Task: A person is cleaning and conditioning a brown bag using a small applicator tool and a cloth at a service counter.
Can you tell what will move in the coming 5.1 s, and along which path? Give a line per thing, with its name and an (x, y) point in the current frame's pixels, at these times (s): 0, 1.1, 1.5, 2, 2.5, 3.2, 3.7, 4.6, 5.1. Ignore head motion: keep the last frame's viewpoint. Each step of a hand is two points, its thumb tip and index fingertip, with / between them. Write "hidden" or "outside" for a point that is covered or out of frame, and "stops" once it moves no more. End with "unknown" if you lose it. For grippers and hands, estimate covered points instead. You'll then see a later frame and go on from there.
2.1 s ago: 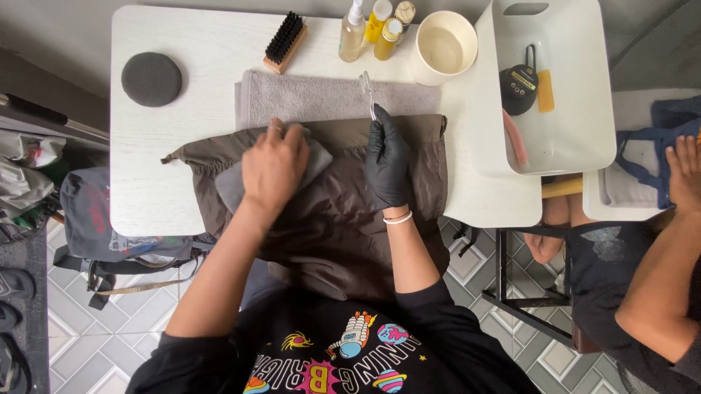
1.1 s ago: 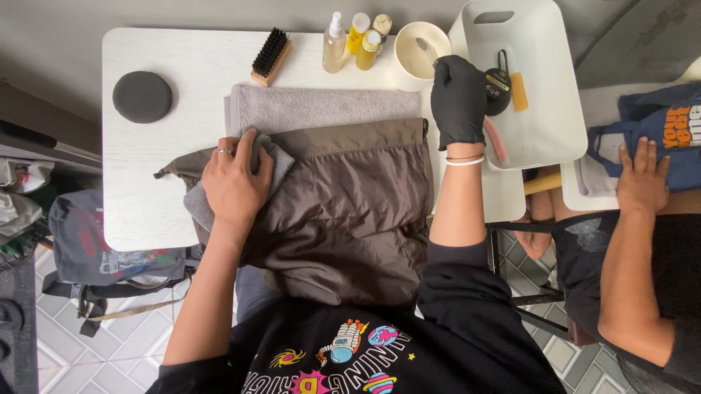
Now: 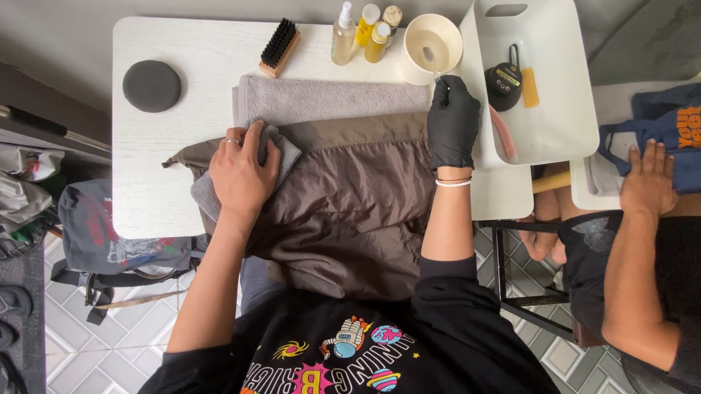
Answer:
clear toothbrush: (434, 69) (348, 149) (351, 153) (352, 157) (357, 153) (342, 145) (340, 137) (322, 143) (377, 112)
dark grey cloth: (246, 172) (248, 172) (248, 170) (248, 172) (247, 171) (247, 172) (248, 169) (248, 171) (265, 164)
left hand: (267, 142)/(260, 123) (290, 147)/(258, 124) (290, 147)/(258, 124) (290, 147)/(259, 125) (287, 145)/(259, 125) (286, 145)/(258, 125) (285, 145)/(258, 124) (285, 145)/(257, 125) (283, 144)/(279, 116)
right hand: (447, 83)/(440, 80) (358, 169)/(354, 156) (359, 175)/(354, 162) (361, 176)/(357, 164) (366, 171)/(363, 160) (350, 163)/(344, 150) (349, 151)/(343, 139) (332, 157)/(325, 146) (386, 135)/(384, 116)

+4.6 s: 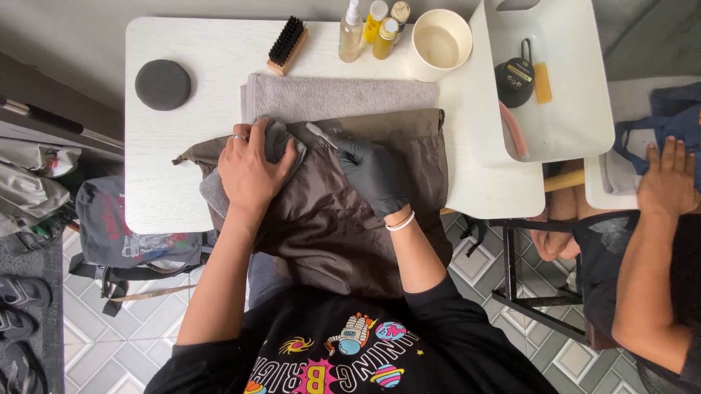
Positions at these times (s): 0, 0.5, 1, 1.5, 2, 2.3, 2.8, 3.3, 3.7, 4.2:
clear toothbrush: (328, 139) (383, 108) (400, 101) (397, 103) (384, 146) (380, 149) (380, 152) (386, 139) (382, 136) (362, 136)
dark grey cloth: (254, 167) (271, 161) (313, 152) (282, 147) (315, 165) stops
left hand: (291, 142)/(264, 121) (289, 140)/(285, 112) (338, 131)/(340, 121) (301, 125)/(300, 105) (345, 155)/(335, 135) (342, 156)/(335, 135) (341, 155)/(335, 134) (333, 154)/(331, 132) stops
right hand: (338, 153)/(330, 142) (392, 132)/(391, 112) (399, 126)/(401, 105) (399, 124)/(402, 100) (390, 163)/(388, 145) (386, 165)/(383, 149) (388, 170)/(385, 157) (395, 159)/(396, 143) (389, 152)/(390, 135) (367, 151)/(366, 139)

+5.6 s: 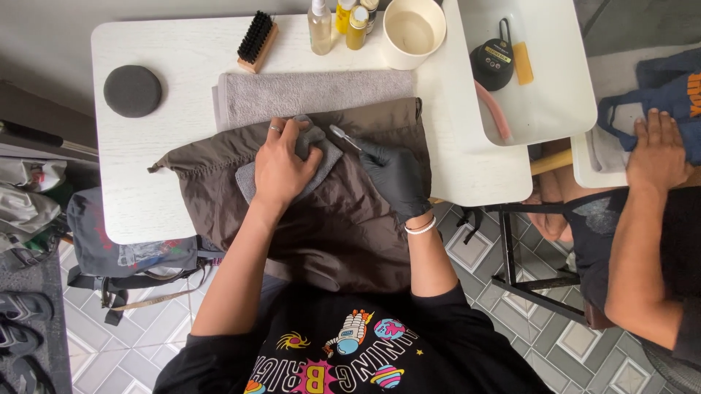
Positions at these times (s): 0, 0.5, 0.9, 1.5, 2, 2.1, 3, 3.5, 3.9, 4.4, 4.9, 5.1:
clear toothbrush: (349, 140) (391, 95) (387, 96) (392, 94) (388, 95) (390, 93) (415, 41) (417, 52) (369, 131) (361, 126) (356, 123) (352, 124)
dark grey cloth: (289, 163) (328, 151) (300, 148) (325, 159) (288, 146) (282, 144) (289, 163) stops
left hand: (313, 151)/(306, 128) (360, 136)/(360, 118) (323, 123)/(320, 114) (353, 143)/(349, 132) (306, 117)/(305, 109) (298, 116)/(296, 106) (316, 146)/(310, 123) (321, 139)/(307, 127) (333, 142)/(305, 130) stops
right hand: (357, 153)/(353, 138) (392, 116)/(397, 98) (391, 115)/(399, 94) (396, 120)/(398, 98) (392, 115)/(398, 95) (394, 114)/(399, 93) (428, 48)/(428, 65) (432, 73)/(429, 57) (374, 155)/(373, 135) (367, 151)/(365, 132) (357, 144)/(355, 125) (354, 142)/(352, 123)

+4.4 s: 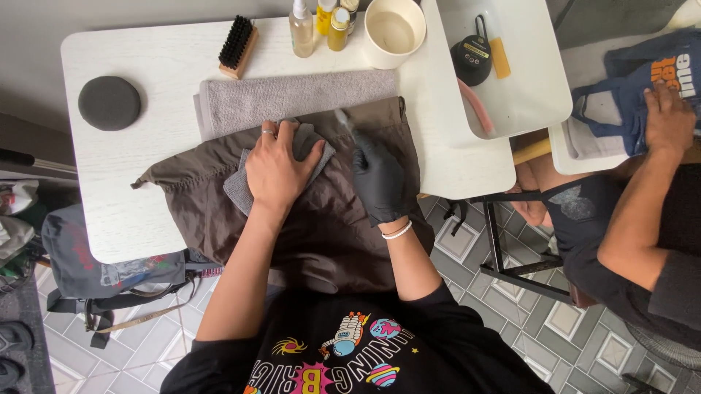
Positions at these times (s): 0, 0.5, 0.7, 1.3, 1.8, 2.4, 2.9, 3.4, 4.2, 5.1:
clear toothbrush: (348, 127) (343, 124) (340, 125) (356, 130) (360, 135) (353, 145) (357, 137) (335, 141) (388, 93) (398, 96)
dark grey cloth: (279, 169) (280, 169) (280, 169) (280, 170) (279, 169) (279, 169) (281, 169) (280, 167) (316, 151) (279, 135)
left hand: (321, 144)/(292, 134) (321, 146)/(292, 133) (321, 145)/(292, 132) (321, 146)/(293, 132) (321, 146)/(291, 132) (321, 145)/(291, 132) (321, 145)/(293, 133) (317, 147)/(291, 130) (344, 138)/(340, 118) (294, 105)/(293, 102)
right hand: (356, 151)/(353, 133) (346, 145)/(343, 126) (343, 142)/(340, 124) (363, 150)/(359, 136) (372, 154)/(369, 141) (360, 161)/(360, 147) (367, 157)/(365, 142) (346, 156)/(342, 144) (394, 118)/(395, 97) (394, 120)/(401, 99)

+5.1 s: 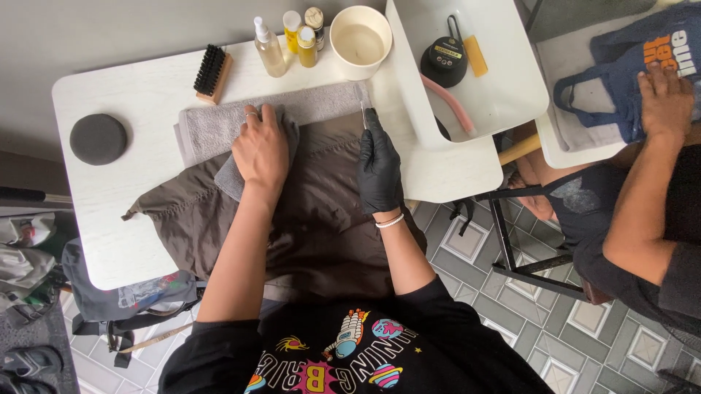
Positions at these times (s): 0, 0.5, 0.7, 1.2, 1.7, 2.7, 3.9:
clear toothbrush: (364, 107) (379, 107) (382, 103) (367, 34) (367, 36) (342, 142) (370, 127)
dark grey cloth: (257, 154) (260, 191) (264, 197) stops
left hand: (269, 124)/(268, 121) (298, 156)/(274, 162) (303, 161)/(283, 170) (293, 160)/(279, 169) (290, 161)/(276, 170) (295, 167)/(289, 157) (292, 166)/(286, 158)
right hand: (363, 131)/(367, 110) (379, 136)/(383, 114) (385, 130)/(389, 109) (390, 67)/(378, 41) (391, 48)/(391, 61) (335, 150)/(331, 136) (378, 148)/(377, 134)

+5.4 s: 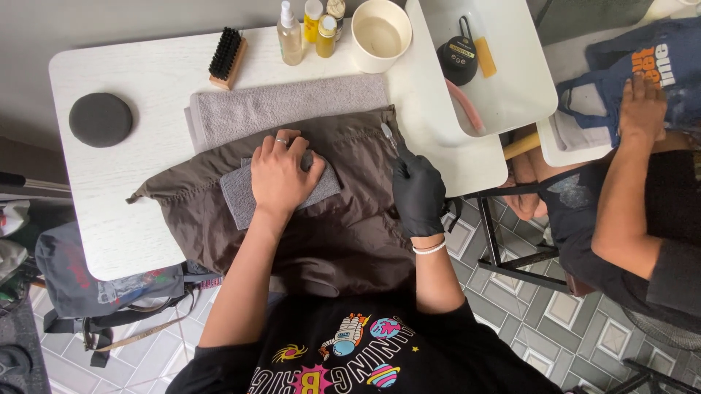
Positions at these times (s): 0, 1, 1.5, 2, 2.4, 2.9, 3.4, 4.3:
clear toothbrush: (393, 143) (382, 141) (394, 138) (389, 133) (380, 129) (379, 121) (364, 129) (404, 103)
dark grey cloth: (279, 187) (280, 187) (280, 188) (281, 188) (281, 188) (282, 188) (281, 188) (303, 179)
left hand: (310, 154)/(304, 148) (311, 154)/(305, 149) (311, 154)/(304, 148) (312, 154)/(305, 148) (312, 155)/(305, 149) (312, 154)/(305, 148) (313, 154)/(305, 148) (334, 156)/(324, 146)
right hand: (402, 165)/(399, 146) (392, 160)/(389, 149) (401, 158)/(399, 150) (398, 156)/(395, 140) (388, 150)/(385, 135) (388, 144)/(386, 126) (372, 146)/(369, 129) (407, 129)/(412, 108)

